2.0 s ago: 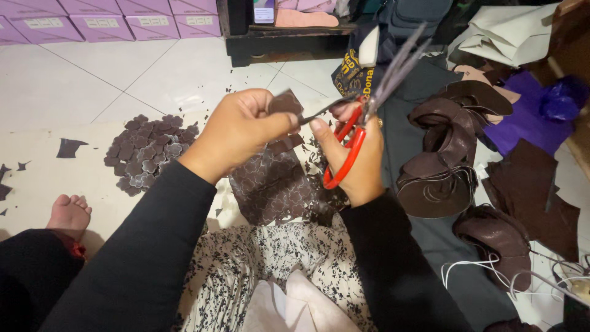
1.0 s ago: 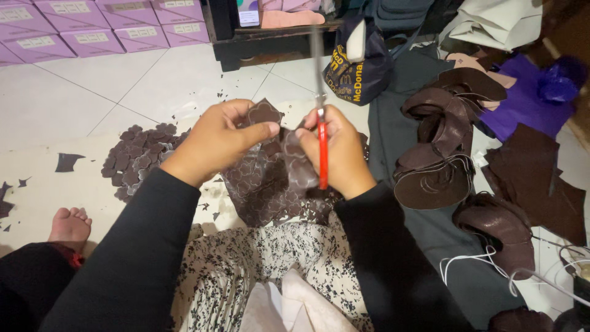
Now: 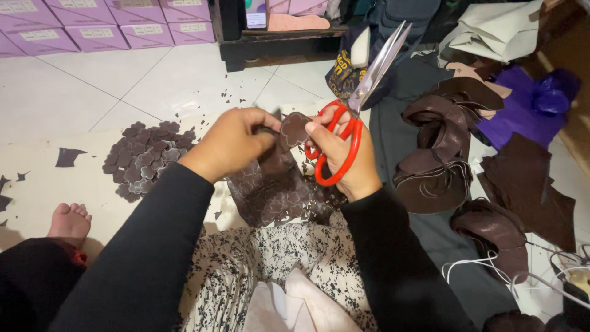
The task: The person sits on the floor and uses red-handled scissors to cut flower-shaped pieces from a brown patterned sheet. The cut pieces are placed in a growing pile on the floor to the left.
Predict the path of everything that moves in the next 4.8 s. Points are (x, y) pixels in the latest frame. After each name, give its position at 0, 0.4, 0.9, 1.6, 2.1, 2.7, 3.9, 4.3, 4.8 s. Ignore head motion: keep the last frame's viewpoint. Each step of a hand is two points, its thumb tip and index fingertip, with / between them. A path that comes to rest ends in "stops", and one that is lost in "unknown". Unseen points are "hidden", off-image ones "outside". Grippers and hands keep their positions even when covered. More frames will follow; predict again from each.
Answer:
red-handled scissors: (353, 109) (341, 113) (303, 128) (298, 131) (304, 127) (318, 121) (342, 110) (352, 109) (340, 114)
brown strip with flower outlines: (275, 155) (290, 133) (276, 129) (269, 131) (272, 128) hidden (290, 125) (289, 131) (269, 100)
small brown flower cutout: (294, 129) (277, 115) (270, 103) (260, 101) (259, 100) (171, 113) hidden hidden hidden
left hand: (273, 138)/(278, 135) (288, 119)/(294, 123) (275, 99)/(282, 108) (270, 98)/(270, 114) (269, 97)/(273, 111) (185, 116)/(170, 115) (272, 111)/(277, 104) (269, 125)/(271, 129) (257, 109)/(258, 102)
right hand: (312, 126)/(323, 121) (305, 128)/(316, 127) (287, 144)/(300, 161) (286, 148)/(302, 165) (299, 137)/(309, 165) (300, 135)/(307, 150) (308, 134)/(319, 129) (316, 129)/(329, 123) (309, 134)/(321, 133)

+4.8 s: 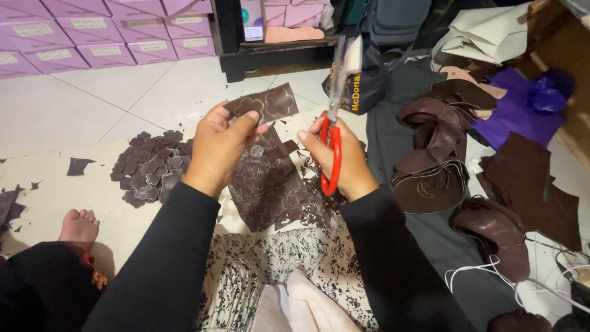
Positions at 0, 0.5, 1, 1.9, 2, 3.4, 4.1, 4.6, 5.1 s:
red-handled scissors: (332, 116) (298, 122) (296, 125) (294, 126) (293, 126) (299, 121) (297, 122) (296, 122) (297, 130)
brown strip with flower outlines: (264, 105) (264, 75) (280, 83) (275, 78) (273, 77) (279, 85) (282, 92) (281, 95) (268, 101)
left hand: (253, 114)/(254, 107) (256, 84)/(257, 81) (276, 96)/(271, 100) (270, 90)/(266, 89) (269, 90)/(266, 88) (279, 95)/(279, 92) (276, 93)/(280, 95) (276, 96)/(279, 96) (267, 101)/(270, 98)
right hand: (302, 136)/(314, 135) (279, 140)/(289, 152) (282, 144)/(289, 154) (289, 134)/(295, 161) (288, 134)/(296, 162) (292, 131)/(300, 160) (292, 133)/(297, 162) (292, 132)/(300, 162) (293, 141)/(308, 167)

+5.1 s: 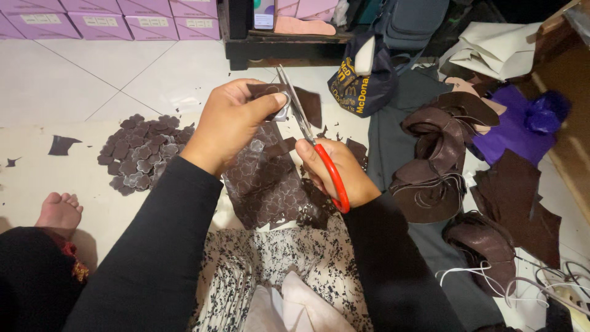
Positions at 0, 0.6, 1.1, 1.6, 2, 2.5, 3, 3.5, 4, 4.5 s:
red-handled scissors: (307, 131) (308, 128) (308, 126) (306, 130) (313, 120) (308, 124) (308, 124) (304, 128) stops
brown strip with flower outlines: (280, 98) (285, 95) (280, 89) (275, 93) (289, 86) (283, 86) (279, 82) (271, 80) (269, 82) (265, 82)
left hand: (280, 98)/(283, 95) (287, 96)/(289, 103) (282, 92)/(287, 95) (282, 98)/(284, 104) (296, 100)/(295, 97) (291, 97)/(294, 107) (288, 94)/(293, 98) (281, 90)/(287, 93) (279, 93)/(283, 97) (270, 89)/(273, 89)
right hand: (303, 143)/(314, 171) (303, 139)/(307, 167) (303, 135)/(312, 169) (302, 141)/(311, 170) (309, 129)/(303, 160) (303, 133)/(301, 162) (302, 133)/(307, 166) (300, 136)/(304, 169) (301, 141)/(308, 170) (301, 142)/(311, 172)

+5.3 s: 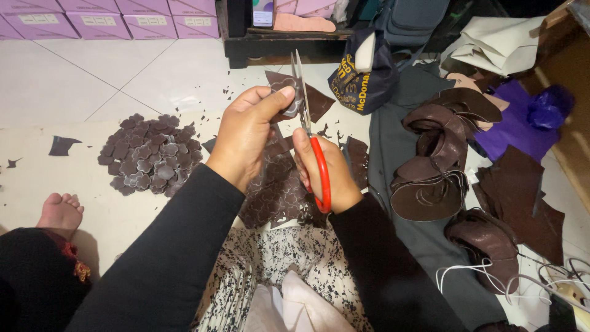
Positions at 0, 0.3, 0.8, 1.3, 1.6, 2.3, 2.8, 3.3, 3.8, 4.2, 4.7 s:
red-handled scissors: (306, 122) (306, 123) (300, 126) (301, 126) (312, 118) (297, 130) stops
brown strip with flower outlines: (286, 92) (280, 89) (272, 90) (271, 89) (272, 92) (264, 89) (262, 88) (265, 88) stops
left hand: (286, 92)/(284, 101) (283, 89)/(283, 93) (278, 91)/(280, 94) (276, 90)/(279, 90) (284, 97)/(279, 93) (275, 96)/(280, 101) (272, 96)/(278, 100) (275, 98)/(280, 99) stops
right hand: (299, 131)/(304, 162) (300, 132)/(304, 164) (297, 141)/(302, 169) (296, 136)/(306, 171) (308, 128)/(310, 160) (292, 147)/(300, 170) (292, 145)/(306, 172) (294, 146)/(304, 171) (293, 141)/(304, 170) (299, 136)/(301, 167) (293, 141)/(300, 170)

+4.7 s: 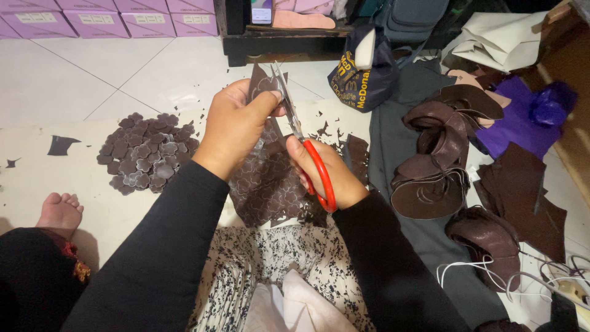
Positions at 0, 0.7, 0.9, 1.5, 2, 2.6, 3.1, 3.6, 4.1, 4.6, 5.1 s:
right hand: (292, 139)/(300, 168) (286, 145)/(298, 168) (285, 147)/(299, 169) (276, 157)/(292, 169) (275, 159)/(294, 169) (276, 155)/(293, 169) (298, 137)/(290, 166) (289, 144)/(296, 169) (288, 138)/(294, 170) (294, 136)/(300, 166) (295, 137)/(302, 168)

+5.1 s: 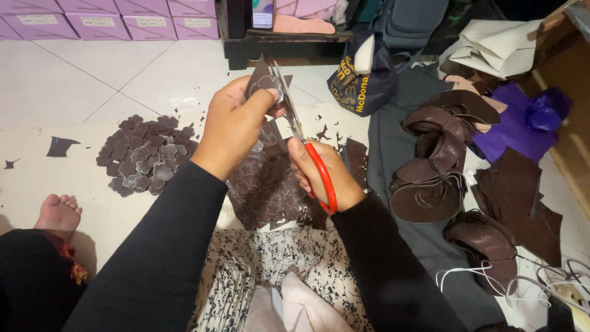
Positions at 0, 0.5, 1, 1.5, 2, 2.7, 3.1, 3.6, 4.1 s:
red-handled scissors: (297, 127) (299, 123) (297, 123) (292, 124) (293, 124) (292, 124) (292, 125) (329, 114) (337, 112)
brown strip with flower outlines: (265, 81) (274, 84) (274, 89) (270, 85) (272, 89) (270, 91) (265, 89) (282, 117) (294, 104)
left hand: (272, 89)/(281, 94) (278, 94)/(280, 95) (275, 95)/(274, 94) (276, 89)/(278, 94) (278, 92)/(281, 96) (275, 94)/(280, 96) (269, 95)/(272, 98) (281, 127)/(283, 106) (290, 111)/(292, 118)
right hand: (295, 141)/(302, 171) (300, 138)/(296, 166) (298, 138)/(295, 165) (289, 140)/(293, 167) (289, 137)/(291, 164) (290, 137)/(289, 164) (293, 139)/(299, 169) (307, 126)/(304, 146) (310, 125)/(310, 142)

